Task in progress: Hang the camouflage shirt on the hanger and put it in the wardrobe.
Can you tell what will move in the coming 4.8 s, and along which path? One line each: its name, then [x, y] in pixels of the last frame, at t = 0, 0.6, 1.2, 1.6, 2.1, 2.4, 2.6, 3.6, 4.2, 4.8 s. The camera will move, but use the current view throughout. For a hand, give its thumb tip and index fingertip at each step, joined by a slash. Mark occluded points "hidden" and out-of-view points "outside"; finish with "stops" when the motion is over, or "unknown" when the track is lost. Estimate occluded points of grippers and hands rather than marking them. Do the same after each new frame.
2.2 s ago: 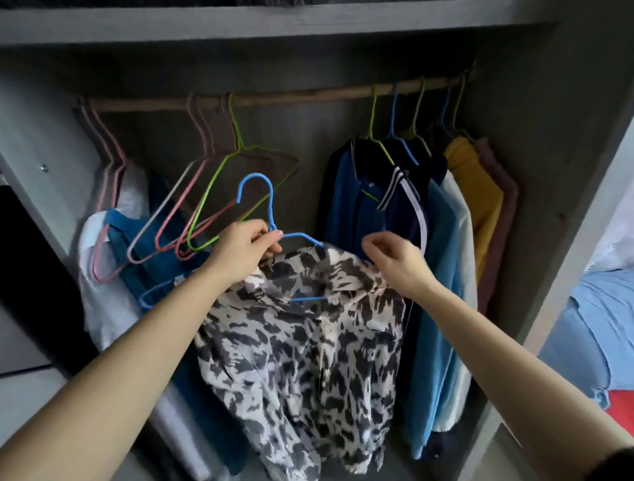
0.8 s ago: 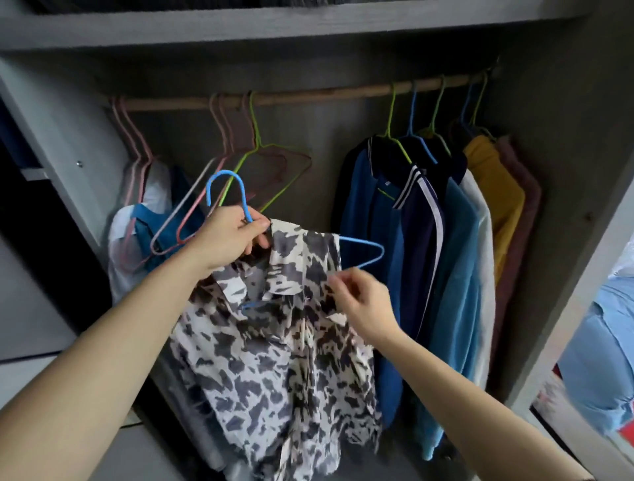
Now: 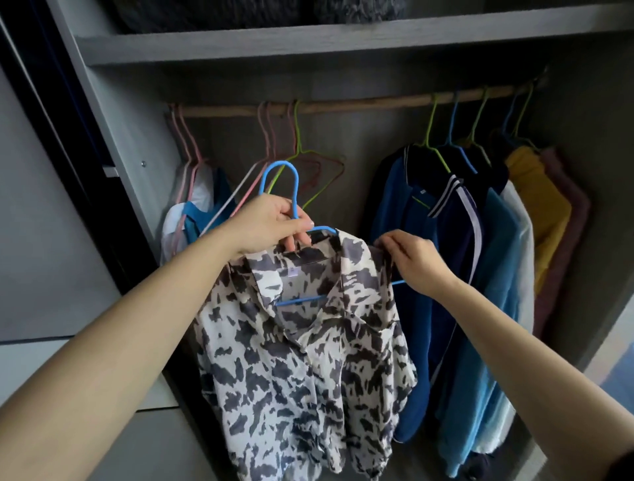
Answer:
camouflage shirt: [307, 357] [338, 363] [345, 377] [357, 384] [308, 387] [288, 398] [266, 379] [234, 268] [240, 282] hidden
blue hanger: [295, 223] [336, 223] [329, 268] [345, 275] [301, 284] [280, 292] [252, 270] [207, 158] [217, 172] hidden
pink hanger: [258, 183] [258, 183] [295, 192] [333, 192] [328, 195] [328, 195] [328, 195] [328, 195] [328, 195] hidden
pale pink hanger: [233, 196] [233, 196] [286, 193] [323, 192] [293, 200] [325, 198] [325, 198] [325, 198] [325, 198] hidden
pink hanger: [292, 174] [292, 174] [301, 191] [337, 192] [334, 199] [334, 199] [334, 199] [334, 199] [334, 199] hidden
green hanger: [299, 178] [299, 178] [328, 186] [345, 190] [335, 197] [335, 197] [335, 197] [335, 197] [335, 197] hidden
left hand: [309, 222]/[308, 226] [287, 234]/[291, 239] [292, 220]/[299, 214] [330, 210]/[333, 205] [293, 210]/[298, 212] [269, 213]/[282, 205] [205, 210]/[201, 190] [181, 236]/[185, 215] [315, 373]/[308, 345] unknown
right hand: [385, 236]/[376, 242] [384, 239]/[387, 265] [373, 282]/[387, 309] [389, 294]/[389, 321] [350, 319]/[343, 332] [332, 332]/[332, 346] [297, 304]/[299, 317] [222, 185]/[232, 202] [394, 380]/[407, 351] unknown

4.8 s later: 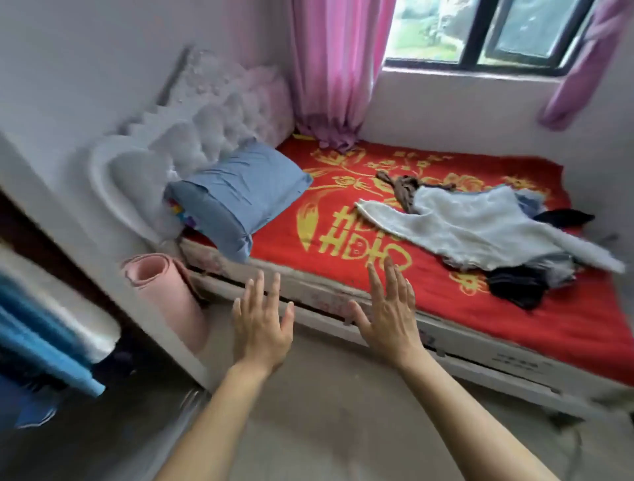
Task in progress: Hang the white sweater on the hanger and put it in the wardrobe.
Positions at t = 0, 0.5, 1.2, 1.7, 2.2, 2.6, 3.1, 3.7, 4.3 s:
white fuzzy sweater: [475, 226] [475, 226] [475, 226] [475, 226] [476, 227] [467, 204] [432, 216] [455, 180] [429, 191]
left hand: [291, 306]/[276, 278] [420, 238]/[416, 212] [455, 236]/[449, 223] [463, 262]/[453, 254] [447, 249]/[449, 251] [440, 228]/[444, 226] [440, 177]/[434, 184] [434, 146]/[437, 103] [414, 145]/[410, 142]
right hand: [351, 302]/[373, 263] [466, 265]/[495, 239] [491, 262]/[506, 251] [490, 262]/[491, 273] [492, 260]/[485, 268] [485, 238]/[481, 238] [485, 184]/[483, 190] [457, 135]/[454, 139] [441, 173]/[442, 177]

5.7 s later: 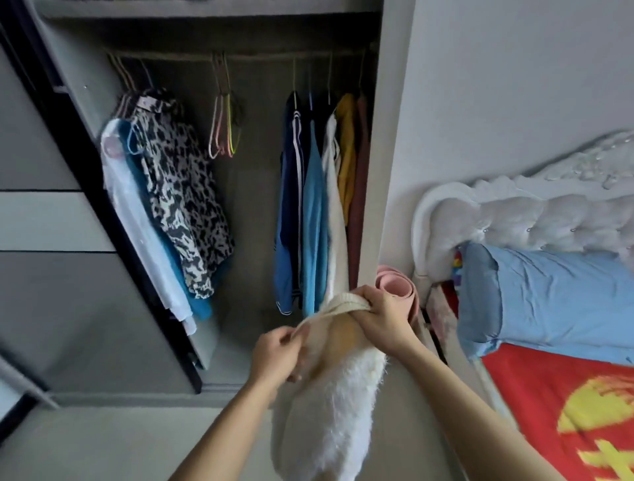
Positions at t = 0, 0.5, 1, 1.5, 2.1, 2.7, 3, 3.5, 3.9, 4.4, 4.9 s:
white fuzzy sweater: [327, 397] [274, 300] [237, 242] [186, 225] [164, 222] [184, 221] [190, 240] [206, 290] [230, 330] [267, 438] [261, 444]
pink hanger: [221, 124] [221, 124] [221, 124] [221, 124] [208, 119] [217, 115] [227, 173] [230, 229] [265, 275] [299, 350] outside
left hand: [310, 325]/[307, 338] [222, 260]/[222, 258] [213, 213]/[212, 213] [183, 171]/[178, 168] [178, 169]/[173, 167] [183, 162]/[184, 157] [198, 182]/[201, 174] [230, 233]/[240, 227] [255, 257]/[252, 254] [293, 341]/[299, 336] [297, 379]/[308, 360]
right hand: [352, 310]/[347, 302] [268, 254]/[269, 259] [258, 199]/[262, 219] [215, 124]/[221, 125] [223, 119]/[228, 128] [220, 142]/[224, 148] [230, 205]/[232, 212] [251, 259]/[254, 280] [281, 334]/[294, 359] [295, 372]/[298, 379] outside

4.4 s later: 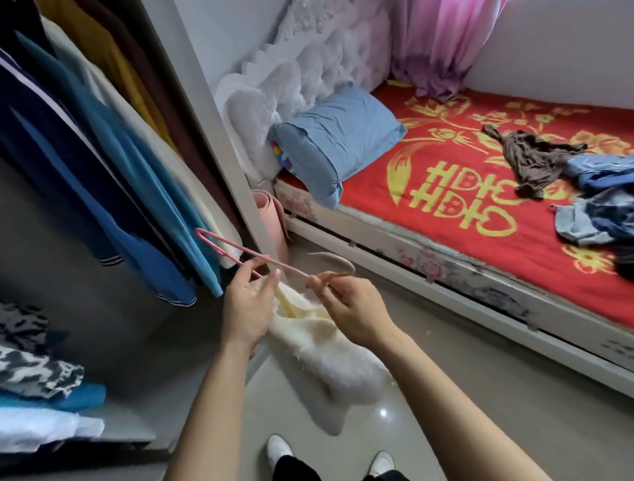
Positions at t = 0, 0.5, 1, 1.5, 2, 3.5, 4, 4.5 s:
white fuzzy sweater: [322, 352] [317, 364] [262, 314] [239, 290] [207, 232] [236, 243] [220, 223] [234, 226]
pink hanger: [287, 270] [442, 307] [366, 279] [281, 234] [257, 158] [273, 93] [229, 83] [191, 81]
left hand: [273, 272]/[274, 263] [297, 299]/[292, 277] [235, 255]/[233, 253] [220, 195]/[220, 190] [199, 140]/[200, 106] [206, 71]/[193, 136] [129, 59]/[152, 115] [119, 88]/[129, 127]
right hand: [311, 279]/[310, 287] [432, 284]/[443, 307] [358, 250]/[375, 275] [273, 209]/[282, 233] [255, 119]/[249, 152] [252, 212]/[271, 207] [309, 194]/[331, 197] [332, 150]/[354, 164]

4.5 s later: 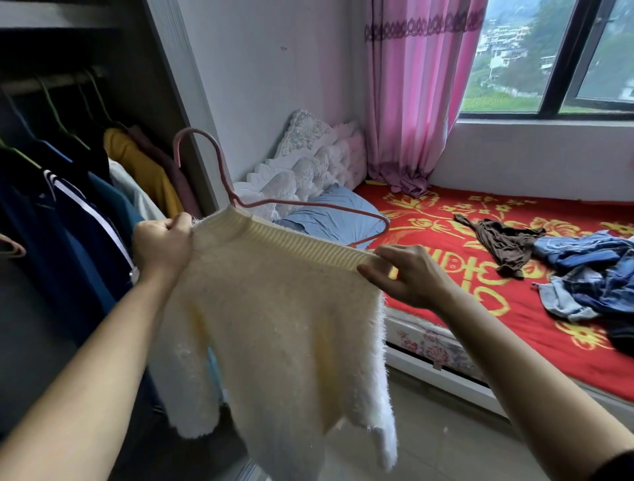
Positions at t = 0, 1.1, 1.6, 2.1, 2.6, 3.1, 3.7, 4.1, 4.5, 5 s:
white fuzzy sweater: [277, 332] [314, 321] [299, 319] [294, 318] [301, 321] [273, 332] [169, 310] [64, 293] [33, 256] [65, 251]
pink hanger: [240, 208] [320, 220] [321, 231] [298, 229] [294, 219] [232, 215] [106, 202] [15, 189] outside outside
left hand: [184, 219]/[186, 247] [252, 205]/[248, 243] [213, 206]/[209, 239] [213, 220]/[202, 261] [255, 244]/[258, 251] [170, 232]/[169, 239] [71, 227]/[77, 239] outside outside outside
right hand: [363, 261]/[381, 271] [314, 224]/[324, 228] [316, 232]/[323, 252] [292, 228]/[312, 239] [293, 215]/[299, 231] [277, 229]/[276, 240] [140, 197]/[164, 211] [38, 186]/[60, 196] [5, 146]/[22, 155] outside/[23, 176]

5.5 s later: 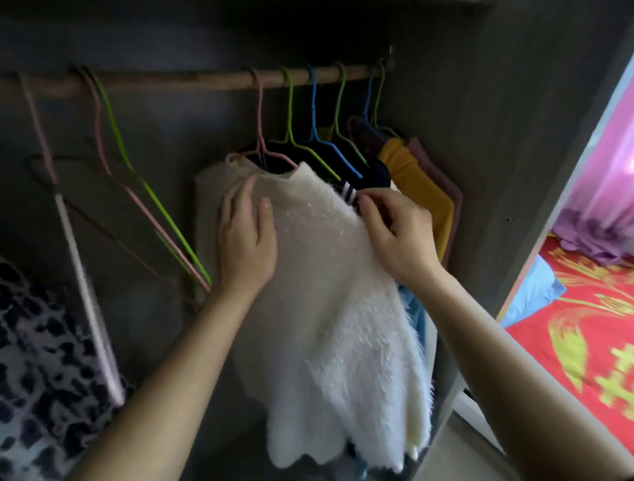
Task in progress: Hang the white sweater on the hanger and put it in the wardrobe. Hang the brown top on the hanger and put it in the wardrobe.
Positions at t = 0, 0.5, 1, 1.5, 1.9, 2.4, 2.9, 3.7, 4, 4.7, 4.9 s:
left hand: [263, 200]/[252, 177] [440, 323]/[424, 280] outside outside outside outside outside outside outside outside outside
right hand: [367, 198]/[357, 197] [537, 361]/[531, 342] outside outside outside outside outside outside outside outside outside

